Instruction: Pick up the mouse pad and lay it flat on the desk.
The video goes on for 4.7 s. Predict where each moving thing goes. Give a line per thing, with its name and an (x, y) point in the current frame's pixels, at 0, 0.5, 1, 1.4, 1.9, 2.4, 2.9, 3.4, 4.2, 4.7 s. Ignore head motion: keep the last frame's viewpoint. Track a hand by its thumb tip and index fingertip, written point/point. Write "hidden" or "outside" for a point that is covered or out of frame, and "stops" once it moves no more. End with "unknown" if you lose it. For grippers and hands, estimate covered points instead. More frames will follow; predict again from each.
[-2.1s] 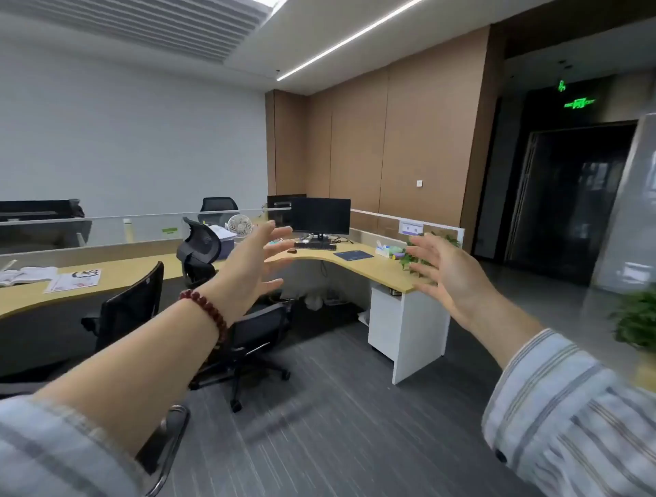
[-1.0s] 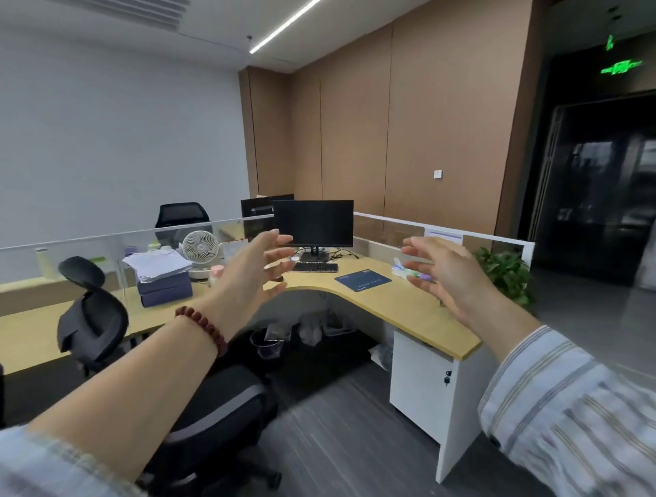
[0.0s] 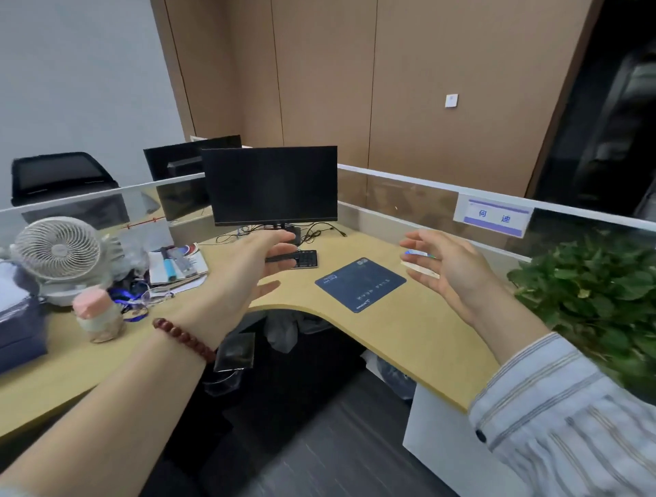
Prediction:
dark blue mouse pad: (360, 284) (360, 284) (360, 284) (360, 284) (357, 289) (359, 294) (364, 279) (358, 283) (357, 297) (360, 300)
left hand: (290, 233)/(297, 234) (326, 213)/(328, 216) (327, 204)/(331, 204) (341, 217)/(344, 219) (343, 262)/(343, 261) (347, 260)/(346, 261) (343, 257)/(330, 250) (330, 252)/(326, 252) (350, 252)/(348, 247) (347, 252)/(341, 247)
right hand: (418, 229)/(405, 235) (386, 212)/(382, 215) (373, 205)/(370, 207) (379, 218)/(376, 220) (367, 254)/(369, 257) (374, 254)/(375, 259) (388, 245)/(384, 246) (380, 244)/(381, 249) (356, 252)/(355, 248) (376, 251)/(382, 246)

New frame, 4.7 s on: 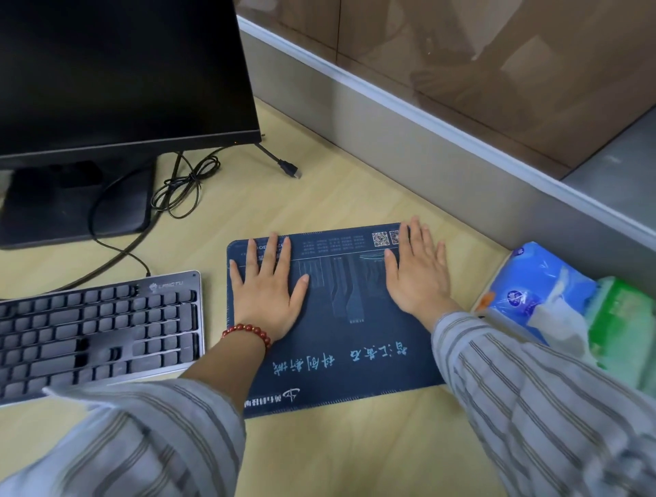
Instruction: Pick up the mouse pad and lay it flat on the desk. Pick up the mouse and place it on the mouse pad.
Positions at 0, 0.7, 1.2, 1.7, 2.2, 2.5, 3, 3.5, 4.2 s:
dark blue mouse pad: (336, 318) (333, 303) stops
left hand: (303, 272)/(283, 236) (297, 303)/(281, 262) (304, 337)/(290, 290) (305, 355)/(291, 302) (291, 363)/(280, 307) (268, 329)/(268, 287) outside unknown
right hand: (390, 250)/(407, 222) (358, 286)/(356, 249) (333, 320)/(338, 275) (377, 335)/(375, 290) (381, 334)/(381, 290) (407, 290)/(416, 255) (66, 71)/outside unknown

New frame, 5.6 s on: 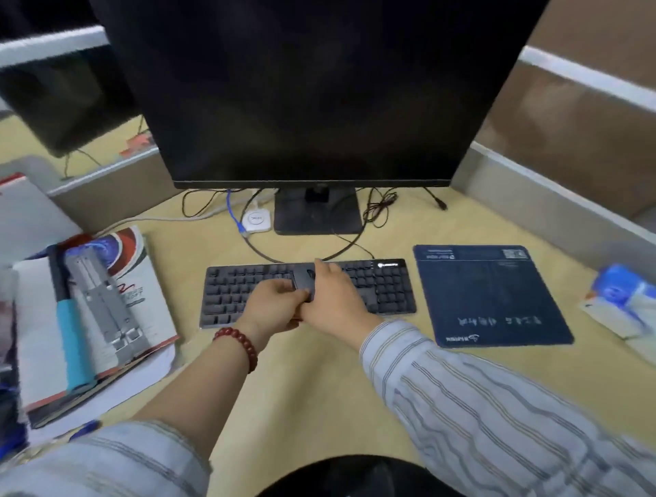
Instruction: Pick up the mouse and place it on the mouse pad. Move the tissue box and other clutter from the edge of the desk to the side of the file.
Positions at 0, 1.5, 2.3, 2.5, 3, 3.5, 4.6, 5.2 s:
black computer mouse: (305, 284) (480, 278) (476, 281) (481, 281) hidden hidden hidden hidden
bunch of blue and green tissue packs and purple bag roll: (629, 305) (629, 305) (629, 305) (629, 305) (629, 305) outside (654, 323) (646, 320)
left hand: (308, 291)/(305, 300) (489, 278)/(473, 273) (478, 274)/(458, 267) (477, 262)/(456, 259) (622, 258)/(604, 250) outside outside/(608, 264) (642, 301)/(615, 294)
right hand: (300, 301)/(317, 257) (483, 285)/(490, 275) (474, 288)/(486, 272) (486, 275)/(496, 261) (647, 276)/(638, 263) outside outside outside

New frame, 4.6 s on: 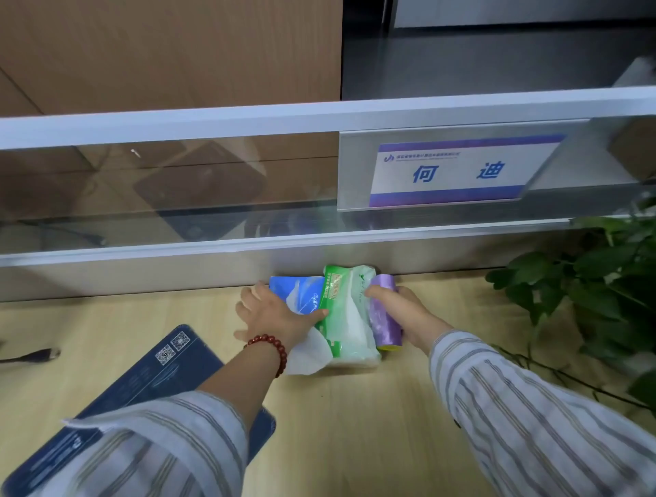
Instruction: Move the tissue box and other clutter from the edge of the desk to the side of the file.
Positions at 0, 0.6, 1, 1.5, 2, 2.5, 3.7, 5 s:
bunch of blue and green tissue packs and purple bag roll: (341, 316) (334, 318) (303, 294) outside hidden hidden hidden hidden
left hand: (327, 308)/(264, 286) (306, 318)/(282, 326) (248, 301)/(219, 330) unknown
right hand: (361, 293)/(368, 298) (345, 305)/(359, 298) (314, 287)/(328, 273) outside unknown

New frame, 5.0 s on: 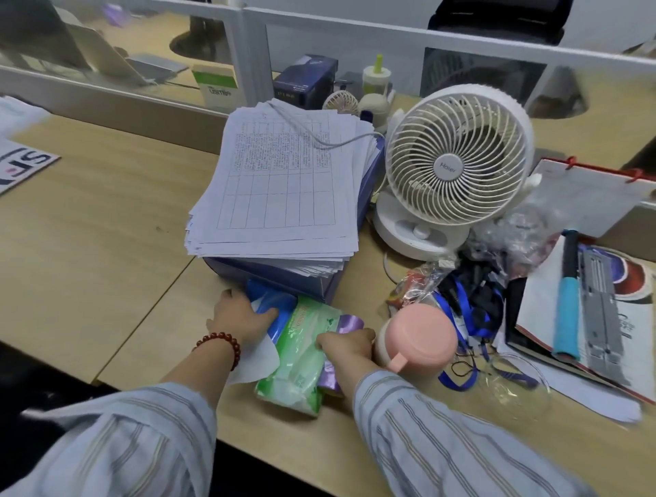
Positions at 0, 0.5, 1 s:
left hand: (275, 305)/(248, 296) (309, 320)/(258, 279) (309, 323)/(266, 283)
right hand: (314, 341)/(350, 337) (333, 337)/(364, 320) (330, 339)/(345, 317)

